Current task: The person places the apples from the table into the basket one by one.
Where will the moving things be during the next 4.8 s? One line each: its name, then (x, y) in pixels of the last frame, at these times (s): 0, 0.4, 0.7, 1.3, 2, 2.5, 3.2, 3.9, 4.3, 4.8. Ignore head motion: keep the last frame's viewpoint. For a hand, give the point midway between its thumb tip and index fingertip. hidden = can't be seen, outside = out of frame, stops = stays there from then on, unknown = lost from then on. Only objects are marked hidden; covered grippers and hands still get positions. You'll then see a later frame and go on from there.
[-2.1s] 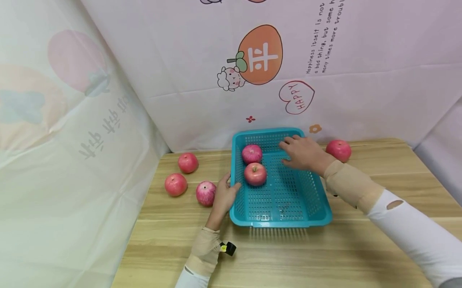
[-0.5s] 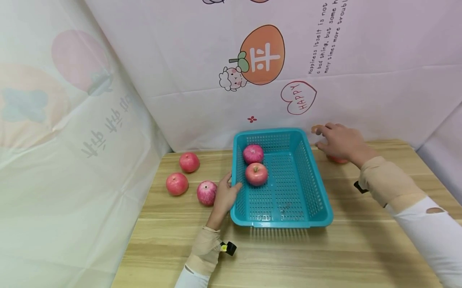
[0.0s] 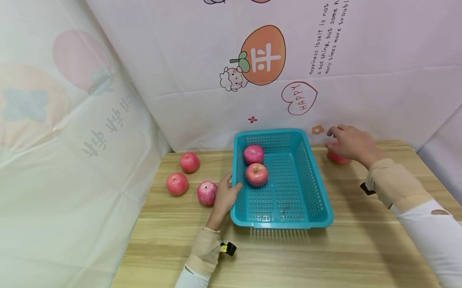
right hand: (332, 140) (334, 143) (334, 144) (335, 146) (336, 147) (336, 148) (333, 148) (334, 150) stops

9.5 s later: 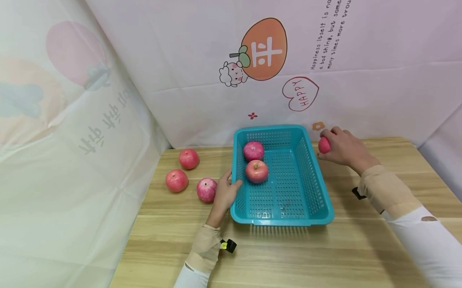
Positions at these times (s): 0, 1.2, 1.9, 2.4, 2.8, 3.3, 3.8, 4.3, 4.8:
red apple: (330, 146) (328, 145) (326, 144) (323, 145) (319, 146) (315, 147) (310, 149) (305, 150) (299, 151)
right hand: (324, 146) (321, 145) (319, 144) (316, 146) (313, 147) (308, 149) (303, 150) (298, 152) (292, 153)

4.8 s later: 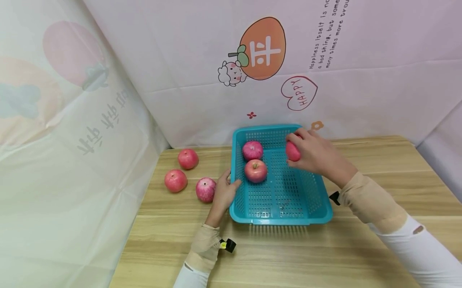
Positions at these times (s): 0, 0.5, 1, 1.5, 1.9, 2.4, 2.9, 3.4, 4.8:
red apple: (298, 150) (289, 153) (282, 158) (276, 165) (271, 170) (265, 176) (263, 181) (260, 186) (256, 197)
right hand: (291, 152) (282, 155) (275, 162) (270, 169) (266, 176) (261, 182) (259, 186) (257, 191) (254, 204)

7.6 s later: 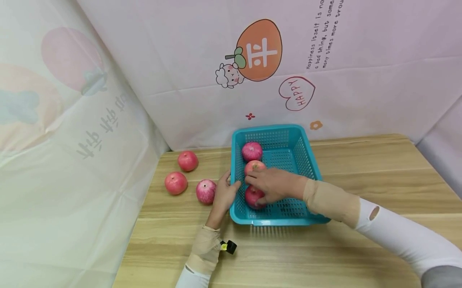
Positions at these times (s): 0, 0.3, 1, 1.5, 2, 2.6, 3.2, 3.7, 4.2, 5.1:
right hand: (255, 195) (260, 191) (279, 182) (290, 172) (306, 160) (317, 162) stops

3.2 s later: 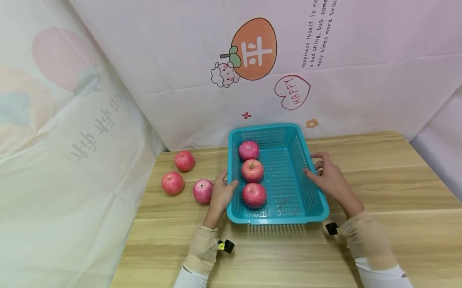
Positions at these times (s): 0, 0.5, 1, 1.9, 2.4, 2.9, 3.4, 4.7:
left hand: (238, 174) (238, 173) (238, 173) (238, 173) (232, 171) (224, 175) (215, 176) (220, 184)

